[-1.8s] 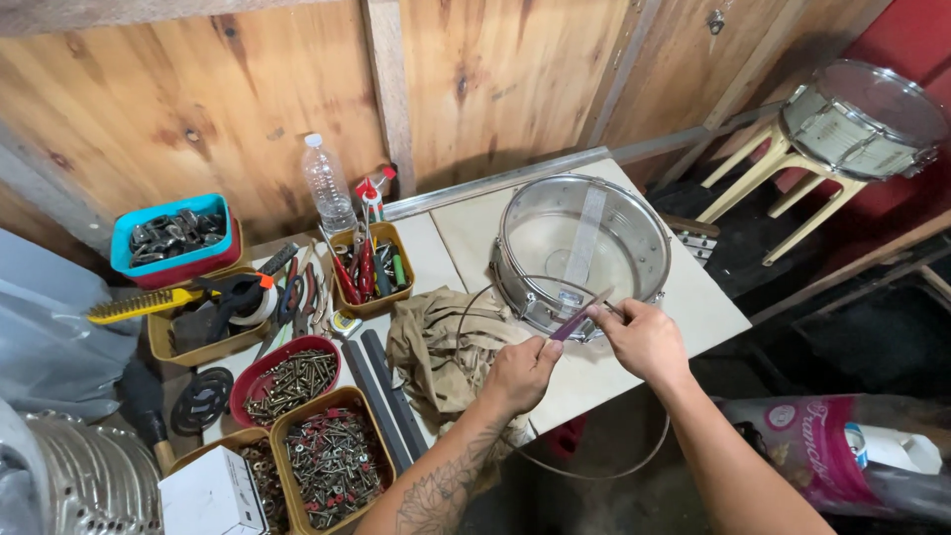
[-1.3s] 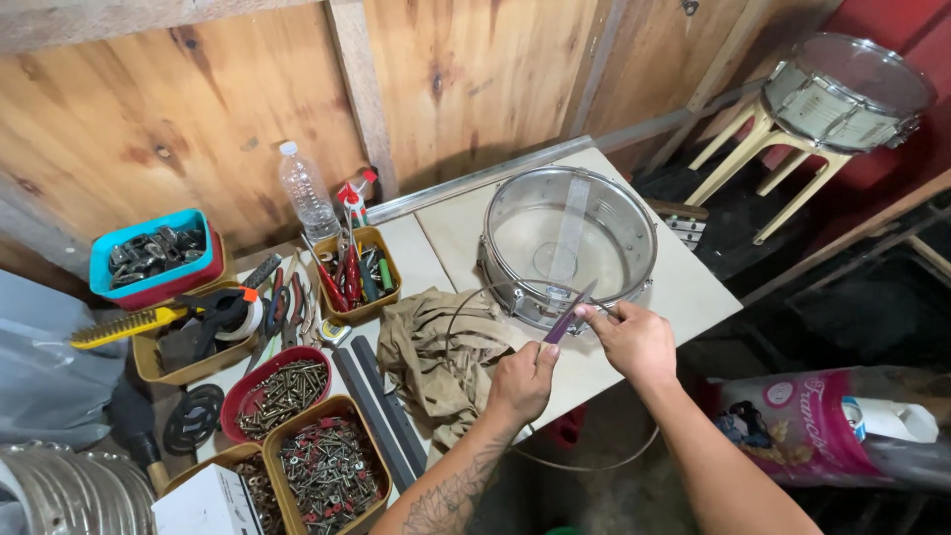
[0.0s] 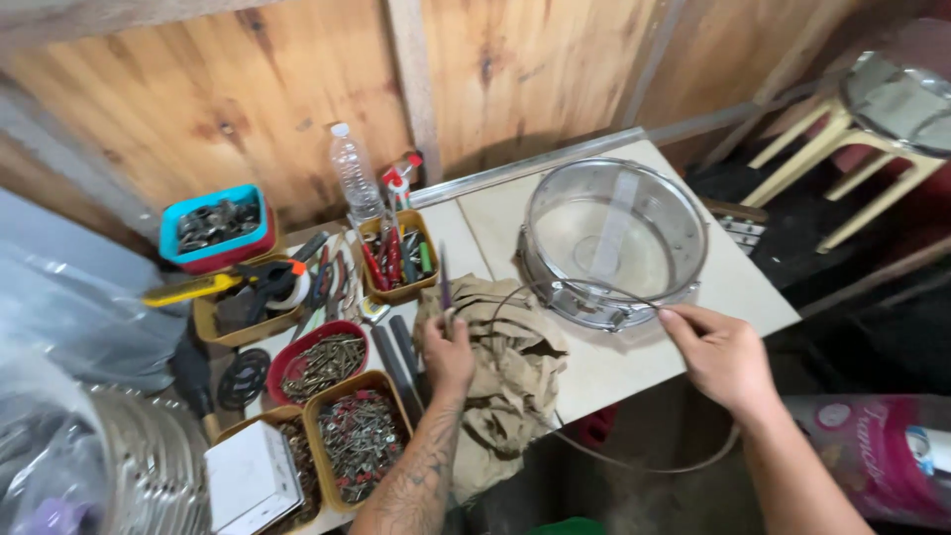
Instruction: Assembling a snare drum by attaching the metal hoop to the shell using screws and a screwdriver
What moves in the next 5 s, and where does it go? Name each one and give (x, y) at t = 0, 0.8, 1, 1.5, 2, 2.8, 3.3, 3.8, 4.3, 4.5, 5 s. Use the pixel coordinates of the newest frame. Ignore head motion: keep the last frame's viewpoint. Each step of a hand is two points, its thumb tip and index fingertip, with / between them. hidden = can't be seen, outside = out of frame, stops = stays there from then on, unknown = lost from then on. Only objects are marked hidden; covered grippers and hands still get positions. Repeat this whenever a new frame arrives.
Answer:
purple-handled knife: (444, 290) (368, 249) hidden hidden hidden hidden hidden hidden hidden hidden hidden
thin metal wire hoop: (614, 376) (688, 365) (712, 394) (827, 498) outside outside outside outside outside outside outside
beige cloth rag: (498, 372) (498, 372) (498, 372) (573, 384) outside outside outside outside outside outside outside
left hand: (457, 315)/(446, 314) (403, 283)/(391, 270) (482, 322)/(445, 276) (484, 363)/(500, 347) (739, 473)/(773, 426) outside outside outside outside (940, 438)/outside outside
right hand: (664, 312)/(660, 305) (773, 349)/(770, 341) (815, 381)/(803, 375) (903, 492)/(893, 478) outside outside outside outside outside outside outside

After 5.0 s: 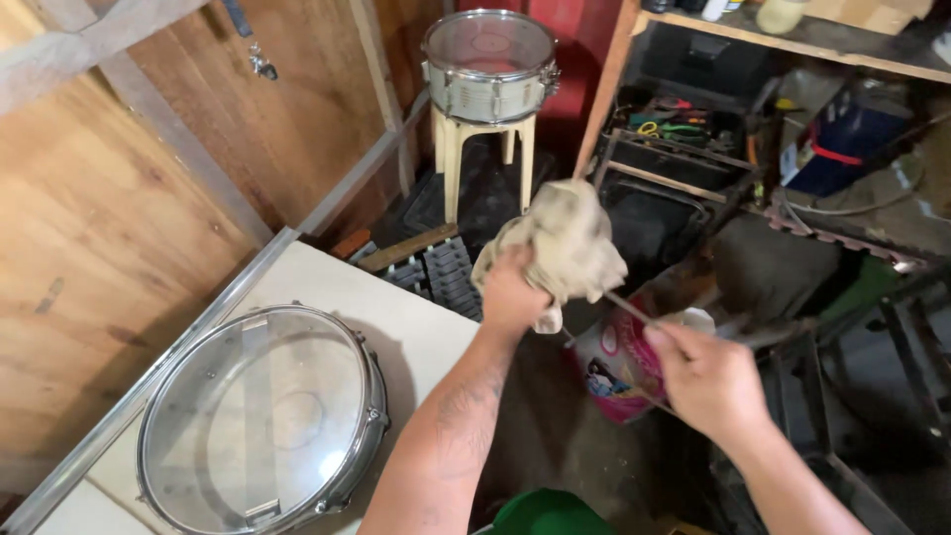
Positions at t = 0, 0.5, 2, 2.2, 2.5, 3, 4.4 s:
thin metal wire hoop: (617, 342) (582, 168) (761, 216) (749, 204) (692, 220) (557, 211) outside
beige cloth rag: (557, 250) (579, 264) (487, 166) (504, 32) (541, 2) (520, 32) hidden
left hand: (552, 284)/(539, 252) (542, 257)/(533, 251) (474, 159)/(466, 158) (510, 27)/(469, 25) (532, 46)/(524, 44) (486, 181)/(488, 184) outside
right hand: (654, 338)/(653, 326) (694, 211)/(677, 216) (823, 227)/(819, 242) (808, 220)/(797, 228) (758, 211)/(747, 214) (591, 239)/(580, 235) (443, 468)/(427, 461)

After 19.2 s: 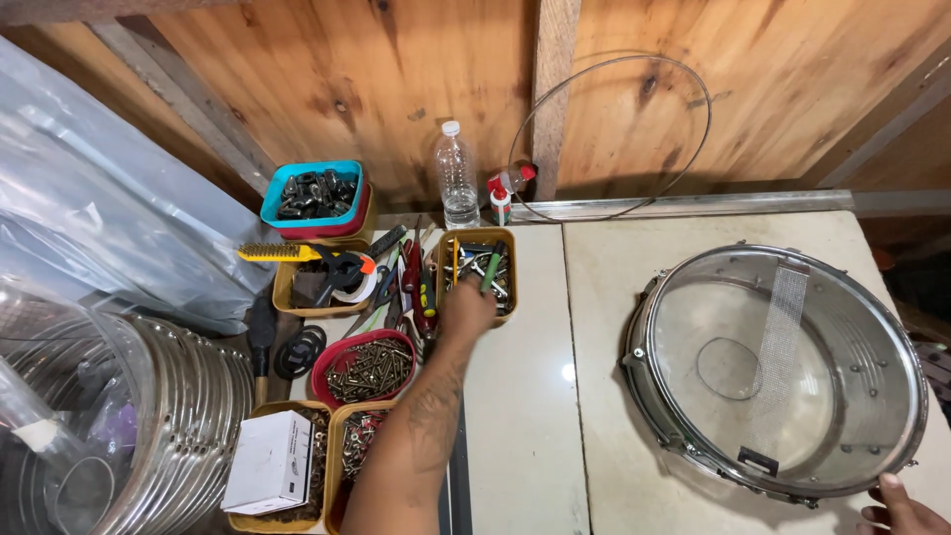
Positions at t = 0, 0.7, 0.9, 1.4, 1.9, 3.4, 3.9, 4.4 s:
yellow tub of small tools: (477, 273) (502, 326) (504, 349) (504, 368) (504, 368) (508, 390) stops
left hand: (493, 297)/(484, 285) (553, 400)/(541, 362) (554, 436)/(542, 392) (556, 458)/(547, 420) (526, 425)/(517, 334) (523, 397)/(520, 378) (493, 384)/(524, 369) (481, 372)/(508, 380)
right hand: (881, 466)/(867, 499) (890, 467)/(870, 492) (895, 470)/(873, 489) (908, 471)/(880, 489) (908, 472)/(889, 492) unknown

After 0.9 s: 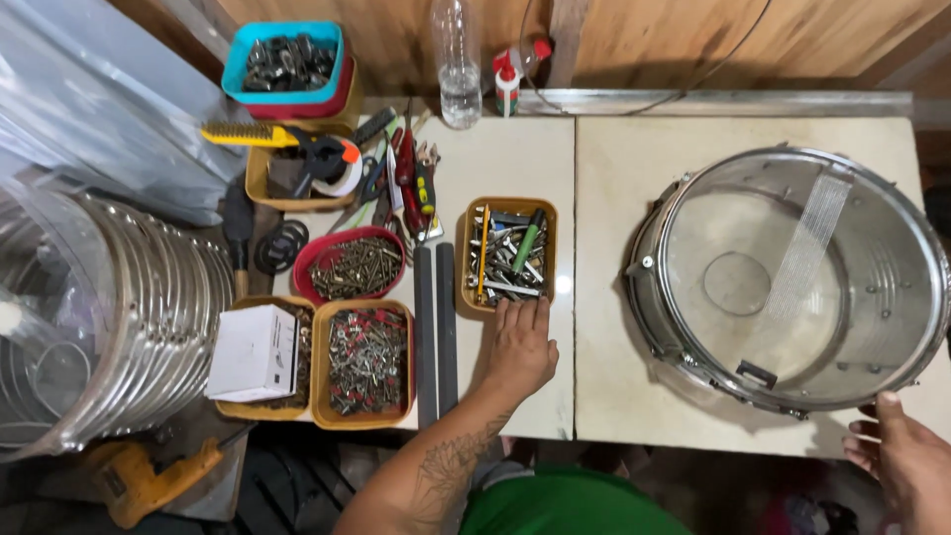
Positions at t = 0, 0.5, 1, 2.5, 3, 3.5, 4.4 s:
yellow tub of small tools: (507, 254) (506, 274) (506, 274) (509, 296) stops
green-handled tool: (528, 242) (528, 242) (528, 242) (528, 242) (528, 242) (528, 242) (523, 272)
yellow pencil: (483, 250) (483, 250) (483, 250) (483, 250) (483, 250) (483, 250) (505, 287)
left hand: (553, 344)/(545, 300) (554, 365)/(548, 328) (525, 332)/(522, 239) (524, 305)/(522, 285) (493, 289)/(526, 276) (482, 277)/(509, 286) (496, 270)/(512, 265)

